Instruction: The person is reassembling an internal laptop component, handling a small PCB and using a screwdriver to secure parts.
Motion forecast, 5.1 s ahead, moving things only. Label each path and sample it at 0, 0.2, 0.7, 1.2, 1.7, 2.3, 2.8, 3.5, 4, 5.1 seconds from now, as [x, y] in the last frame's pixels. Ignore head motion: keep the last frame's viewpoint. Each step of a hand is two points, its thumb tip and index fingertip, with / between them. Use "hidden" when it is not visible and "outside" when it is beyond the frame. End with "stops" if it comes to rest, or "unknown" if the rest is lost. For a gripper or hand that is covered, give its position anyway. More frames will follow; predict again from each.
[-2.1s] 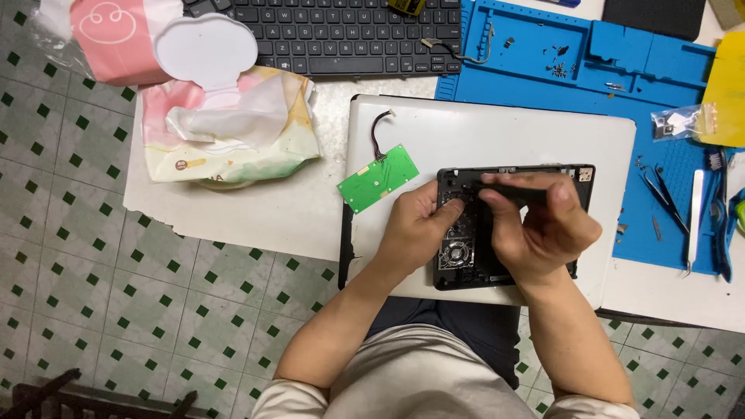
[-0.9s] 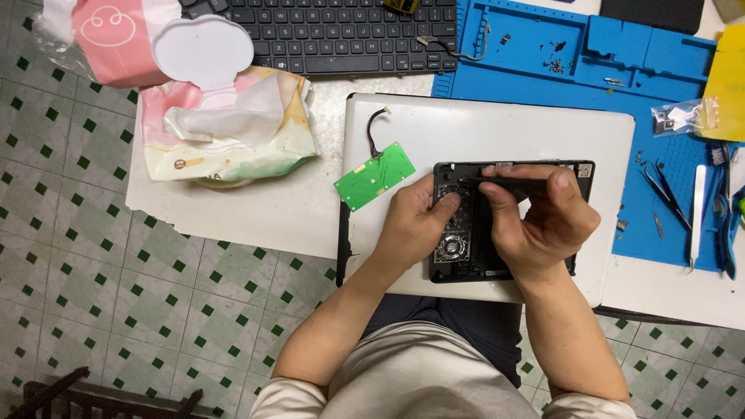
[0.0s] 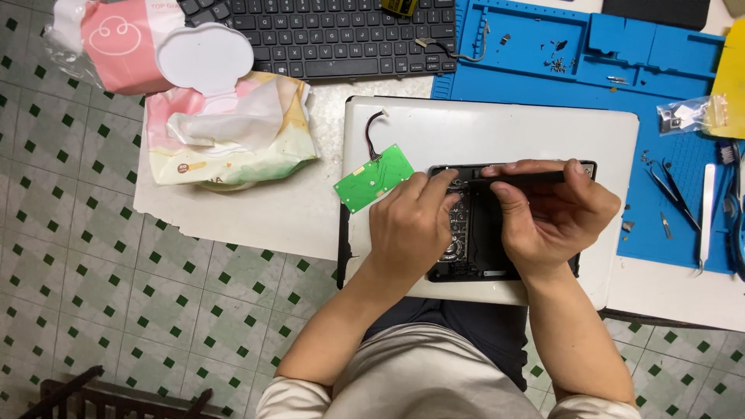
black plastic device housing with button panel: [489, 226] [490, 225] [501, 215] [490, 237] [487, 237] [495, 235] [497, 226] [490, 231] [482, 233] [495, 219]
black precision screwdriver: [521, 179] [523, 177] [556, 198] [470, 188] [467, 183] [483, 191] [487, 192] [493, 193] [490, 195] [520, 193]
left hand: [454, 188]/[453, 171] [454, 181]/[456, 177] [430, 199]/[435, 205] [429, 199]/[433, 201] [428, 197]/[432, 202] [436, 205]/[433, 209] [434, 203]/[434, 207] stops
right hand: [499, 179]/[571, 171] [498, 181]/[572, 168] [550, 187]/[533, 164] [464, 178]/[462, 170] [466, 180]/[472, 169] [489, 184]/[478, 172] [490, 193]/[471, 180] [475, 189]/[483, 174] [480, 181]/[479, 173] [500, 186]/[496, 176]

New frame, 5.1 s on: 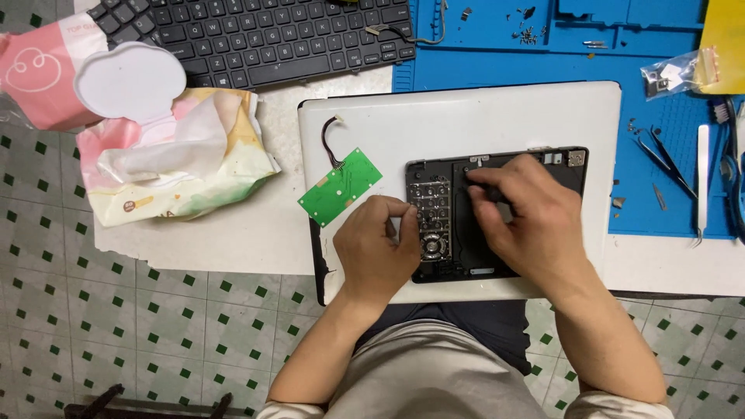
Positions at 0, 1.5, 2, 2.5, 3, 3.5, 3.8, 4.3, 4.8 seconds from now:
black plastic device housing with button panel: [470, 223] [458, 243] [460, 234] [479, 211] [487, 206] [469, 215] [465, 219] [466, 219] [463, 227]
black precision screwdriver: [494, 194] hidden [449, 192] [555, 235] [579, 282] [504, 225] [499, 217] [501, 222] [491, 223]
right hand: [472, 188]/[465, 178] [462, 175]/[458, 178] [458, 177]/[453, 171] [563, 239]/[541, 197] [544, 264]/[559, 266] [479, 217]/[501, 219] [477, 211]/[499, 213] [479, 211]/[499, 214] [467, 214]/[490, 219]

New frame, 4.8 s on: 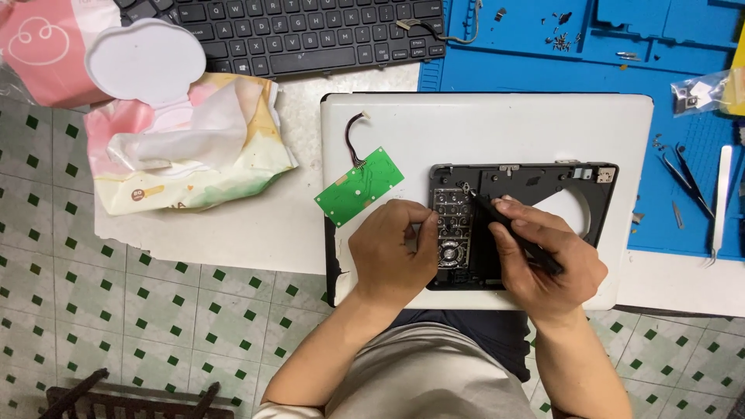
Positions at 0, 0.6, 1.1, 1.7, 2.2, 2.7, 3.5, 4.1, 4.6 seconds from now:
black plastic device housing with button panel: [489, 239] [489, 235] [486, 236] [481, 238] [482, 238] [519, 214] [522, 233] stops
black precision screwdriver: [520, 237] [522, 240] [516, 239] [510, 238] [515, 241] [541, 253] [568, 307] [573, 321] [567, 316]
left hand: [428, 215]/[427, 222] [427, 214]/[429, 221] [427, 213]/[428, 222] [429, 212]/[430, 221] [428, 212]/[430, 220] [426, 221]/[430, 221] [480, 242]/[475, 247] stops
right hand: [495, 226]/[520, 233] [491, 224]/[510, 231] [482, 224]/[502, 232] [479, 224]/[500, 231] [483, 227]/[503, 233] [518, 254]/[572, 244] [535, 292]/[601, 312] [536, 304]/[606, 327] [526, 297]/[584, 313]

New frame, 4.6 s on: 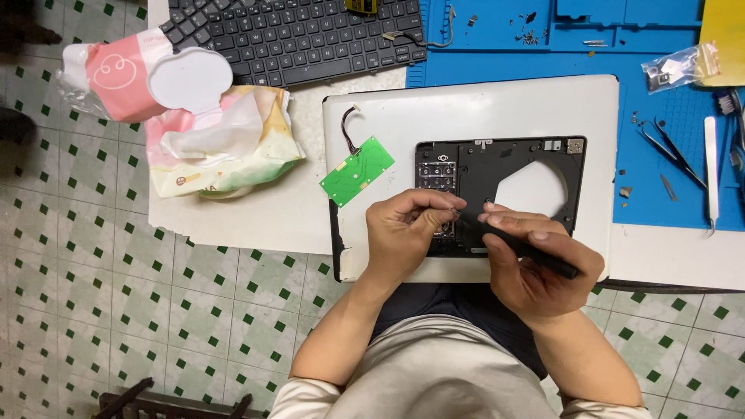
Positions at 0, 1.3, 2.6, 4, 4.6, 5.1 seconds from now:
black plastic device housing with button panel: [492, 196] [492, 196] [485, 191] [471, 190] stops
black precision screwdriver: [521, 247] [508, 199] [497, 152] [477, 163] stops
left hand: [456, 207]/[451, 207] [441, 198]/[445, 202] [429, 170]/[419, 142] [432, 162]/[425, 134] stops
right hand: [488, 236]/[534, 242] [498, 206]/[557, 187] [489, 157]/[538, 142] [469, 168]/[504, 167] stops

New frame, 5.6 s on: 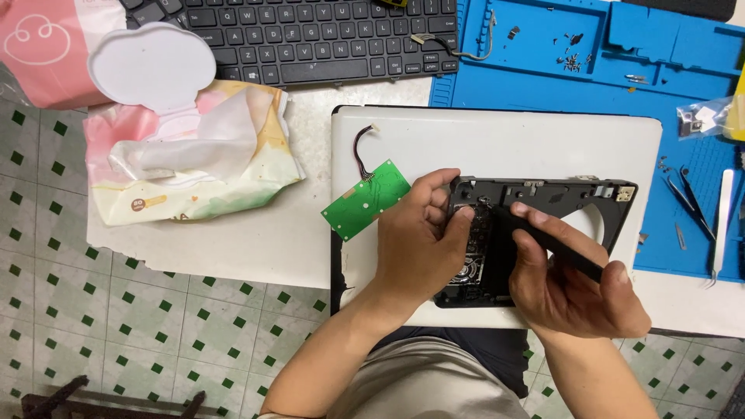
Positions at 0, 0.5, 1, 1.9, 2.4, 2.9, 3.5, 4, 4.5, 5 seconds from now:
black precision screwdriver: [553, 244] [547, 256] [537, 278] [550, 269] [555, 261] [554, 253] [546, 252] [551, 245] [549, 244] [545, 244]
right hand: [525, 235]/[616, 278] [522, 247]/[608, 300] [552, 287]/[545, 248] [541, 268]/[605, 320] [544, 256]/[610, 310] [542, 246]/[621, 298] [531, 248]/[607, 293] [520, 234]/[624, 280] [522, 232]/[623, 283] [521, 234]/[589, 270]

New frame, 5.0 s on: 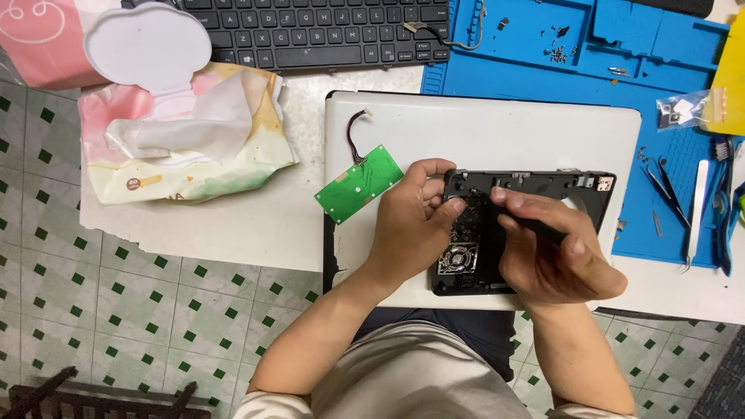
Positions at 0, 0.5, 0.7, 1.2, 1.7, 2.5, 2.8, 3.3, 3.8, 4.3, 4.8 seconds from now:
right hand: [508, 214]/[568, 243] [508, 208]/[584, 239] [510, 208]/[601, 232] [515, 212]/[581, 236] [509, 201]/[588, 233] [498, 204]/[583, 237] [494, 205]/[576, 242] [495, 202]/[586, 228] [518, 203]/[576, 237] [506, 206]/[577, 231] [507, 196]/[572, 235]

